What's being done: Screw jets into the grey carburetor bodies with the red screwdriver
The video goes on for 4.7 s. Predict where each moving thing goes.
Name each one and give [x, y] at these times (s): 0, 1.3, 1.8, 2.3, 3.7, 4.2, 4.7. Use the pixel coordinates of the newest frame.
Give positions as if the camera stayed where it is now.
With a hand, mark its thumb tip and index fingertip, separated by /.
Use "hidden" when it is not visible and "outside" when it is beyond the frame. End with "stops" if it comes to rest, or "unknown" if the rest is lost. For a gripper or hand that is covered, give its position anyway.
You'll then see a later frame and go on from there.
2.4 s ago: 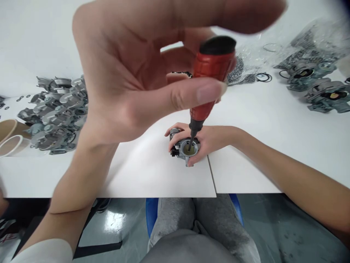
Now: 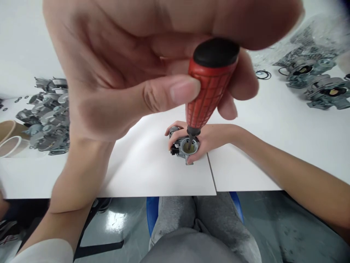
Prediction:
red screwdriver: [207, 91] hidden [210, 87] [198, 85] hidden hidden hidden
grey carburetor with brass plate: [184, 145] [184, 146] [185, 145] [184, 145] [185, 148] [183, 157] [185, 148]

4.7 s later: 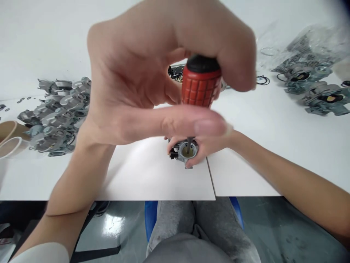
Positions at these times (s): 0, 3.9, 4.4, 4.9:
grey carburetor with brass plate: [184, 151] [184, 156] [184, 156] [182, 158]

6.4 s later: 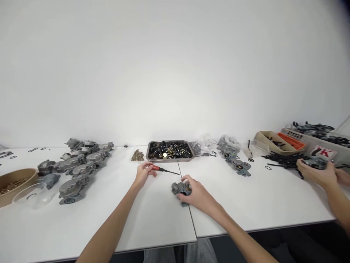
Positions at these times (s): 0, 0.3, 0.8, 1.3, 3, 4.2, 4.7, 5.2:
grey carburetor with brass plate: [182, 191] [225, 175] [254, 155] [244, 159] hidden hidden hidden hidden
grey carburetor body: hidden hidden hidden hidden hidden [76, 181] [122, 189] [175, 197]
left hand: [155, 164]/[152, 164] [155, 165]/[152, 164] [155, 165]/[152, 164] [155, 165]/[153, 164] [157, 170]/[155, 166] [85, 184]/[73, 175] [123, 190]/[116, 177] [169, 198]/[172, 175]
right hand: [180, 195]/[183, 183] [220, 172]/[225, 166] [248, 149]/[256, 150] [238, 158]/[244, 155] unknown

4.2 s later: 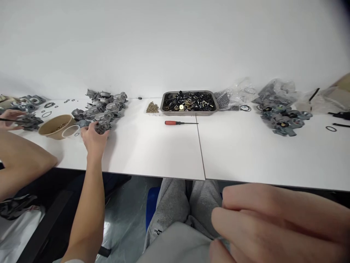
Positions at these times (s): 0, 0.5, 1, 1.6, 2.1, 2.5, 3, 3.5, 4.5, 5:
grey carburetor body: [102, 127] [138, 136] [189, 147] [194, 152] stops
small black plastic lever: hidden hidden hidden hidden hidden [193, 98] [176, 114] [176, 116] [175, 117] [179, 121]
thin metal shaft: hidden hidden hidden hidden hidden hidden hidden [192, 104] [195, 104] [211, 99]
left hand: [109, 130]/[97, 122] [137, 137]/[130, 125] [183, 148]/[189, 127] [176, 119]/[180, 119] [178, 121]/[183, 122] [177, 120]/[183, 121] [179, 114]/[179, 114] [177, 115]/[176, 114] [176, 117]/[175, 115] [181, 123]/[180, 120]

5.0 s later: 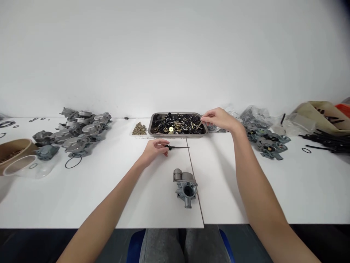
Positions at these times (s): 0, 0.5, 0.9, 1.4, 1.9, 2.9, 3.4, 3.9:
thin metal shaft: [200, 124] [188, 128] [167, 143] [167, 154] [168, 154] [166, 150] [155, 137] [155, 137]
small metal spring: hidden hidden hidden hidden hidden [194, 126] [160, 138] [159, 136]
left hand: [170, 149]/[169, 144] [165, 148]/[166, 146] [173, 148]/[171, 149] [173, 146]/[171, 152] [172, 147]/[170, 153] [170, 145]/[169, 141] [161, 137]/[151, 135] [161, 137]/[152, 136]
right hand: [202, 120]/[202, 123] [189, 122]/[188, 127] [165, 141]/[165, 145] [204, 133]/[202, 131] [200, 133]/[201, 127] [195, 126]/[195, 129] [166, 150]/[160, 143] [164, 148]/[159, 138]

